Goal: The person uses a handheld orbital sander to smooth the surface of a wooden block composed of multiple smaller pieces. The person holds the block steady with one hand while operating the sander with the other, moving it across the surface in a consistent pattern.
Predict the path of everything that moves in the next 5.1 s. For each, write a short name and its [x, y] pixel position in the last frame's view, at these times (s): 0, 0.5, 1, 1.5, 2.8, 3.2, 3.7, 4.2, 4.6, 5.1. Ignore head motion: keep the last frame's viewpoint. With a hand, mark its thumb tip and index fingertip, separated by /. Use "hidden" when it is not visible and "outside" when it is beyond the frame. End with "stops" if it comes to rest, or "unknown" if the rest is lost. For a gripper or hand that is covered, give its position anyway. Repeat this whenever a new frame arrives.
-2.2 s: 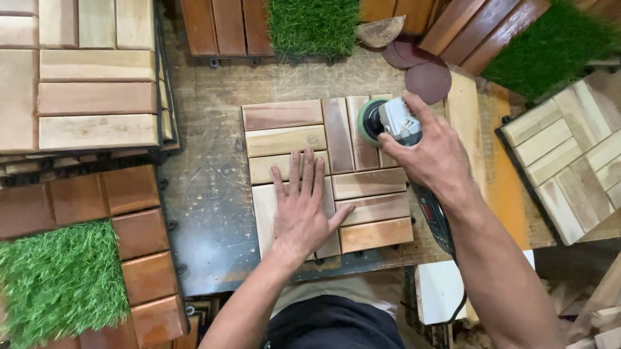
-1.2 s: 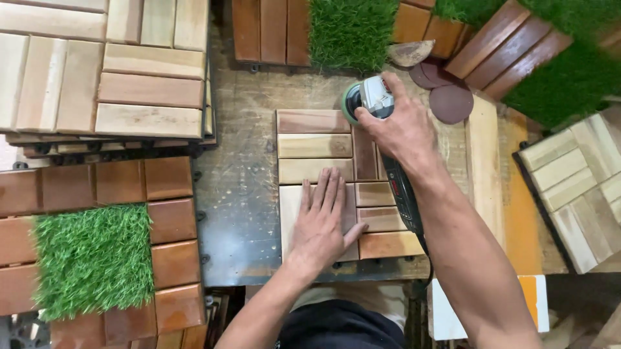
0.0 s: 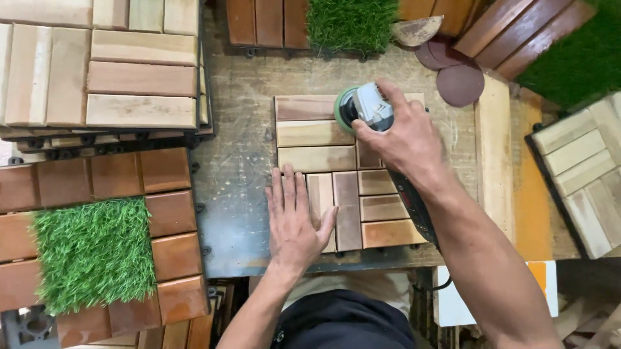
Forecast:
corded orbital sander with green pad: [374, 111] [440, 142] [447, 182] [416, 171] [349, 117] [350, 92] [302, 105] [308, 138] [344, 146] [395, 154]
left hand: [338, 209]/[299, 173] [338, 209]/[300, 173] [337, 207]/[300, 170] [338, 207]/[301, 170] [334, 205]/[282, 174] [335, 207]/[285, 170] [327, 207]/[280, 172] [328, 213]/[280, 182] [326, 220]/[281, 184] [327, 223]/[281, 193]
right hand: [352, 127]/[377, 83] [416, 151]/[447, 114] [428, 192]/[455, 152] [399, 184]/[422, 139] [330, 132]/[351, 90] [329, 109]/[354, 63] [286, 127]/[302, 77] [293, 158]/[309, 106] [326, 164]/[347, 116] [377, 169]/[402, 125]

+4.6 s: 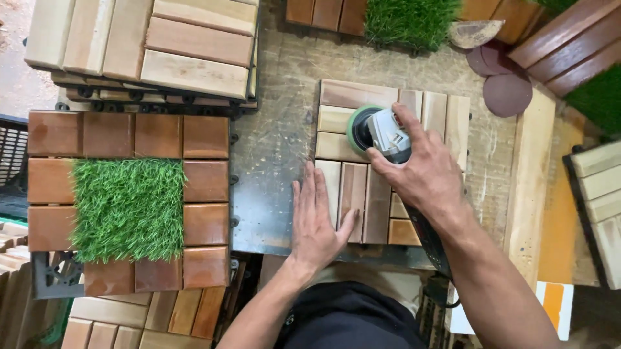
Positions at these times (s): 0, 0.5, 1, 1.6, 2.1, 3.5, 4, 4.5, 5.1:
corded orbital sander with green pad: [390, 138] [441, 153] [370, 146] [356, 165] [352, 217] [415, 198] [405, 246] [428, 174] [438, 217]
left hand: [356, 210]/[319, 168] [356, 214]/[319, 176] [351, 215]/[313, 177] [305, 209]/[279, 174] [292, 158]/[286, 129] [348, 169]/[331, 136] [343, 169]/[331, 137] stops
right hand: [370, 153]/[397, 108] [421, 165]/[452, 125] [351, 164]/[376, 113] [341, 187]/[356, 132] [340, 245]/[348, 188] [399, 220]/[417, 166] [389, 273]/[404, 218] [411, 194]/[435, 143] [421, 236]/[443, 187]

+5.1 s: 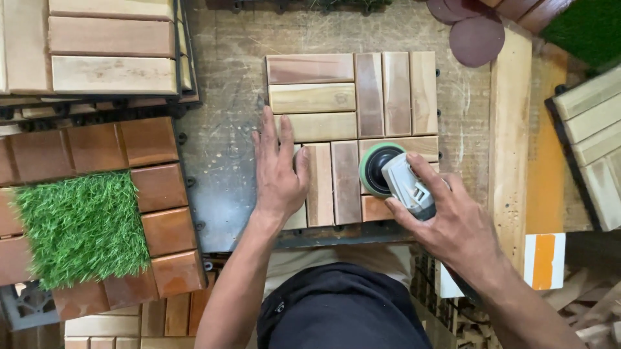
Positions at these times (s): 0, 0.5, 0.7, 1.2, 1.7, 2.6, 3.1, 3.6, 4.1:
corded orbital sander with green pad: [409, 188] [438, 206] [415, 216] [426, 225] [470, 224] [436, 181] [395, 179] [435, 178] [472, 144]
left hand: [304, 148]/[284, 117] [306, 148]/[284, 114] [306, 149]/[283, 114] [308, 148]/[285, 115] [359, 187]/[333, 138] [348, 181]/[327, 138] [331, 173]/[319, 138] [328, 175]/[312, 139] [332, 175]/[318, 140]
right hand: [394, 210]/[413, 154] [418, 224]/[445, 170] [395, 240]/[420, 183] [405, 248]/[430, 193] [446, 241]/[479, 194] [414, 199]/[446, 147] [376, 204]/[399, 149] [414, 197]/[444, 144] [448, 153]/[484, 116]

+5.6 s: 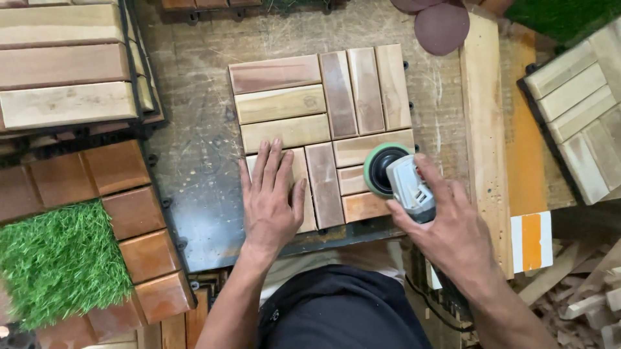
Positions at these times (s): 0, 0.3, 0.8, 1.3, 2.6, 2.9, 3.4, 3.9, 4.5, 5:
corded orbital sander with green pad: [411, 189] [380, 201] [394, 187] [387, 181] [442, 215] [452, 190] [434, 155] [433, 126] [393, 105] [381, 67]
left hand: [303, 179]/[293, 150] [301, 179]/[292, 152] [302, 179]/[291, 152] [301, 179]/[292, 152] [344, 203]/[312, 156] [354, 208]/[326, 157] stops
right hand: [392, 209]/[419, 153] [363, 228]/[382, 171] [375, 214]/[400, 152] [370, 206]/[392, 145] [420, 233]/[451, 183] [431, 205]/[461, 160] [412, 170]/[440, 121] [411, 140]/[441, 95] [371, 122]/[400, 72] [359, 84]/[391, 33]

